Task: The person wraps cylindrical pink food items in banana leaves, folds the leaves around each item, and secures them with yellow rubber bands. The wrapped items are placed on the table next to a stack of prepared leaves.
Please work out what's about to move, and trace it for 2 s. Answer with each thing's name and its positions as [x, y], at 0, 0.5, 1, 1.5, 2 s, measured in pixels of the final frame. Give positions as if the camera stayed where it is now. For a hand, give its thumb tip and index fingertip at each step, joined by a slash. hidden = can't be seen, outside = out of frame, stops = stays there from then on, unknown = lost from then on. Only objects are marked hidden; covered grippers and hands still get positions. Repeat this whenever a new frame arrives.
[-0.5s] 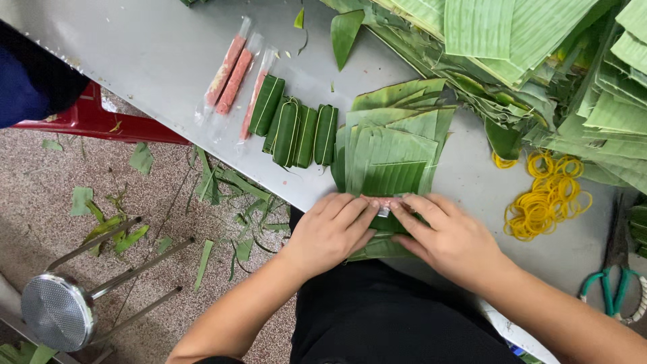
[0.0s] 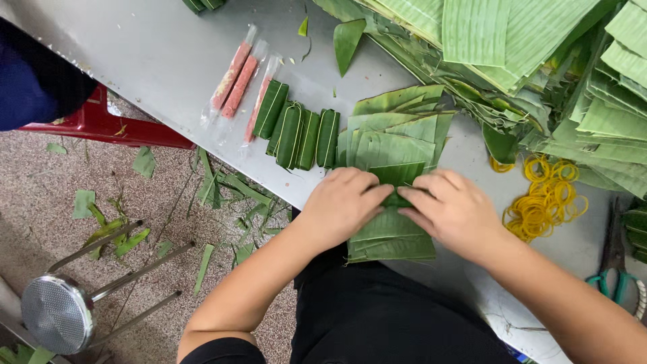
small dark green banana leaf piece: [394, 185] [391, 174] [390, 197] [395, 199] hidden
left hand: [381, 211]/[384, 189] [380, 223]/[381, 213] [374, 224]/[376, 211] [385, 213]/[386, 195] [384, 191]/[381, 172]
right hand: [405, 213]/[404, 191] [408, 192]/[403, 172] [402, 224]/[399, 197] [401, 212]/[402, 188] [401, 190]/[397, 165]

